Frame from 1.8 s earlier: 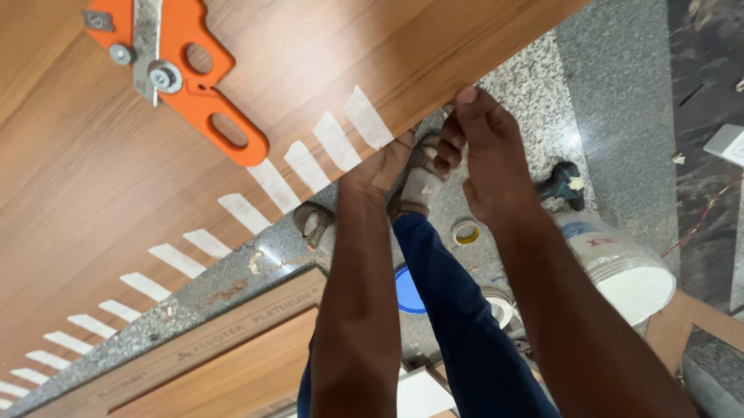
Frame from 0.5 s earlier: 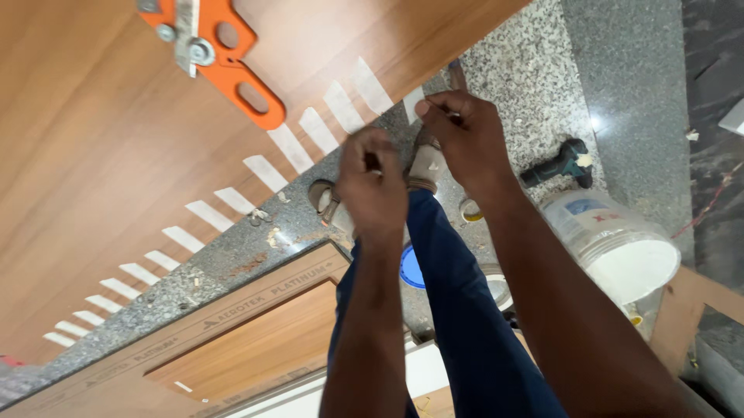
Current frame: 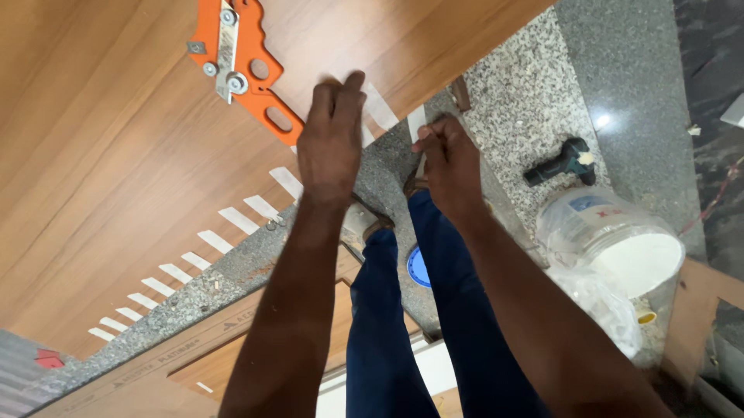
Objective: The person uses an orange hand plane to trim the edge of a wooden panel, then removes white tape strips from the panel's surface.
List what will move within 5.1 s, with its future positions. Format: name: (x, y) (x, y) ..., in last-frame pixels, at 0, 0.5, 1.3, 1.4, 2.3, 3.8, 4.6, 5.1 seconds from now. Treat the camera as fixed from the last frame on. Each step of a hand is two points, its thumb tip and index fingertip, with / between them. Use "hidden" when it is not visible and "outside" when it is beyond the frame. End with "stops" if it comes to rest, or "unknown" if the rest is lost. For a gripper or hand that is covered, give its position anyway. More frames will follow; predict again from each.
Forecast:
crumpled wad of white tape: (417, 125) (437, 212) (426, 177) (425, 172) (425, 173) hidden (393, 117) (398, 117)
left hand: (363, 95)/(360, 72) (358, 111)/(367, 87) (366, 110)/(374, 90) (371, 102)/(372, 87) (348, 147)/(350, 141) (351, 123)/(374, 102) (359, 110)/(364, 99) (371, 106)/(379, 90)
right hand: (427, 132)/(427, 143) (442, 193)/(433, 196) (417, 151)/(402, 158) (418, 138)/(400, 144) (420, 131)/(404, 139) (448, 136)/(433, 120) (376, 81)/(376, 98) (377, 76)/(375, 95)

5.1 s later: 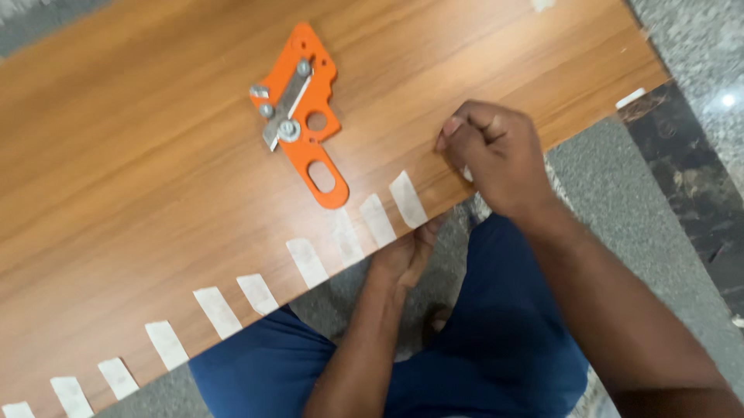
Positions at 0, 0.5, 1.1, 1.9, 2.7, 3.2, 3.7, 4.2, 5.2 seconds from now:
orange edge trimmer: (299, 114) (299, 114) (299, 114) (299, 114) (297, 125) (258, 119) stops
crumpled wad of white tape: (467, 173) (465, 170) (478, 187) (477, 188) (435, 218) (408, 238) (409, 295) (432, 271) (428, 263)
white masking tape strip: hidden hidden hidden (475, 244) (365, 201) (334, 201) (346, 197) (350, 197) (353, 195)
left hand: (413, 197)/(423, 184) (417, 186)/(429, 172) (457, 252)/(453, 228) (472, 248)/(477, 237) (358, 201)/(358, 176) (330, 195)/(332, 172) (345, 194)/(346, 175) (349, 195)/(345, 167) (350, 194)/(350, 168)
right hand: (451, 119)/(441, 146) (450, 120)/(444, 148) (454, 139)/(437, 139) (459, 136)/(444, 148) (409, 191)/(412, 188) (420, 244)/(424, 238) (420, 305)/(426, 302) (422, 241)/(411, 243) (419, 222)/(417, 225)

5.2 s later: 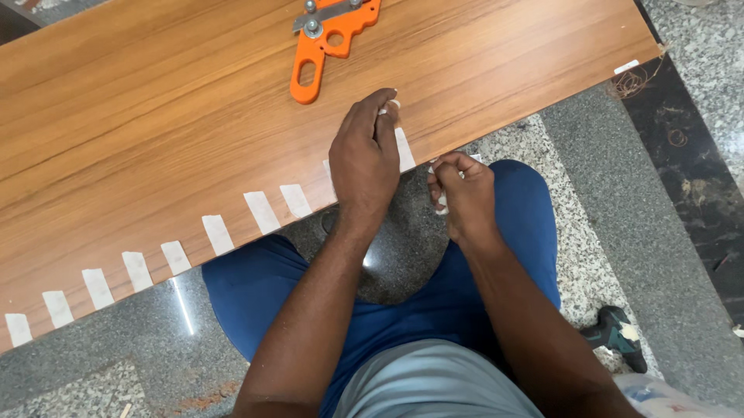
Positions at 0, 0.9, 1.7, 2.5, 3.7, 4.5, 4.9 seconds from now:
crumpled wad of white tape: (441, 201) (443, 197) (441, 199) (443, 203) (448, 202) (450, 200) (427, 195)
right hand: (436, 165)/(434, 167) (440, 159)/(437, 168) (438, 164)/(438, 165) (429, 165)/(429, 171) (432, 168)/(439, 172) (444, 169)/(427, 163) (420, 158)/(413, 156)

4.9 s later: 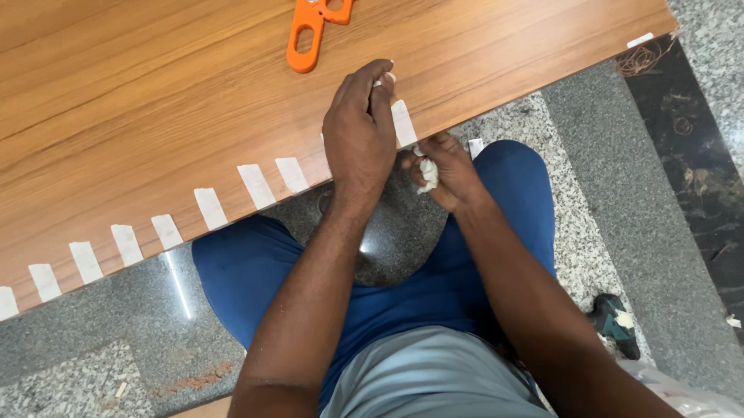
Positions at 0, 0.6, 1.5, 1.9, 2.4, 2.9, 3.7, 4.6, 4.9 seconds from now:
crumpled wad of white tape: (428, 174) (426, 173) (431, 171) (421, 181) (420, 172) (420, 164) (413, 165) (426, 198) (430, 210)
right hand: (422, 136)/(415, 134) (433, 144)/(432, 138) (442, 125)/(426, 125) (430, 133)/(414, 130) (423, 128)/(412, 129) (422, 123)/(408, 121) (420, 126)/(404, 123) (433, 154)/(427, 157) (438, 164)/(430, 167)

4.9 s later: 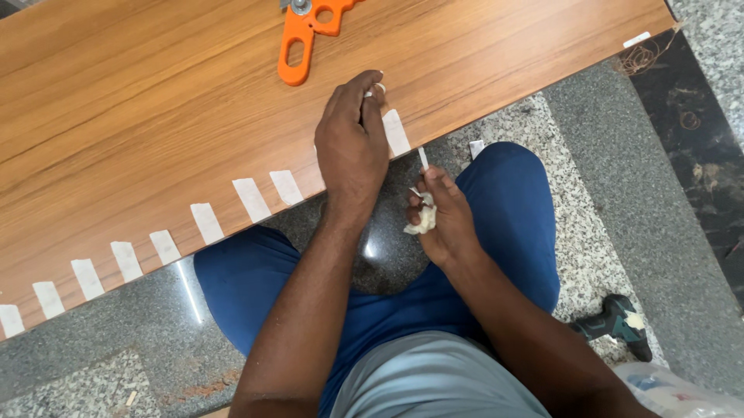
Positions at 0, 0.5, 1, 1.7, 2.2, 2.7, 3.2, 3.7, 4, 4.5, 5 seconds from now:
crumpled wad of white tape: (424, 217) (431, 236) (435, 63) (444, 80) hidden hidden hidden (426, 219) (420, 214) (410, 217) (411, 195)
white masking tape strip: (374, 89) (376, 90) (385, 107) (399, 132) (413, 202) (408, 203) (403, 204) hidden hidden hidden hidden
white masking tape strip: (395, 132) (395, 132) (395, 132) (401, 150) (405, 164) (406, 174) (406, 183) (407, 189) hidden hidden hidden
left hand: (374, 91)/(373, 76) (372, 94)/(376, 77) (377, 129)/(387, 112) (402, 143)/(396, 133) (406, 211)/(417, 192) (394, 209)/(396, 187) (398, 209)/(400, 191) (408, 231)/(393, 196) (365, 154)/(366, 140) (352, 125)/(354, 111) (352, 126)/(353, 114)
right hand: (430, 171)/(423, 175) (438, 192)/(433, 201) (414, 36)/(423, 27) (422, 39)/(426, 47) (425, 150)/(415, 177) (394, 154)/(384, 173) (395, 137)/(395, 138) (409, 187)/(410, 206) (419, 170)/(424, 204) (396, 188)/(379, 185) (393, 148)/(383, 179)

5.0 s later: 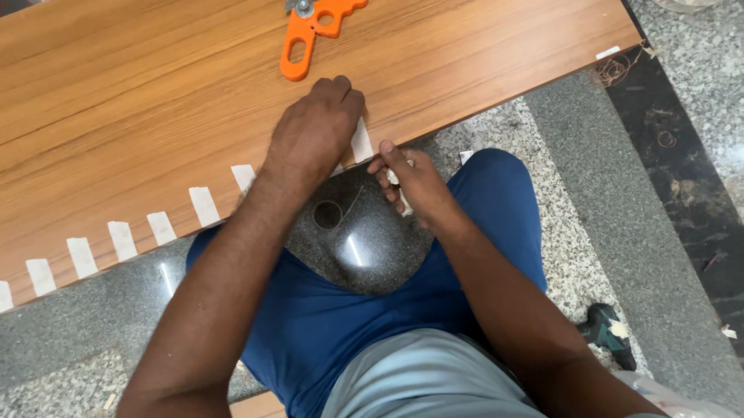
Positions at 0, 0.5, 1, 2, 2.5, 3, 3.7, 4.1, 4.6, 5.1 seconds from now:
crumpled wad of white tape: (401, 189) (398, 190) (405, 198) (401, 214) (397, 210) (398, 194) (401, 209) (404, 213) (403, 218) (395, 173)
white masking tape strip: (362, 140) (359, 142) (381, 180) hidden hidden hidden hidden hidden hidden hidden
left hand: (347, 121)/(349, 109) (347, 130)/(339, 112) (369, 181)/(361, 171) (352, 169)/(364, 170) (365, 189)/(365, 183) (381, 212)/(362, 176) (373, 162)/(376, 168) (374, 162)/(383, 176) (370, 160)/(372, 174) (370, 177)/(372, 183)
right hand: (385, 143)/(375, 174) (385, 145)/(371, 172) (388, 160)/(373, 164) (384, 177)/(376, 185) (375, 182)/(366, 180) (382, 181)/(378, 182) (396, 171)/(381, 177) (391, 171)/(393, 183) (384, 178)/(387, 187) (374, 170)/(369, 174)

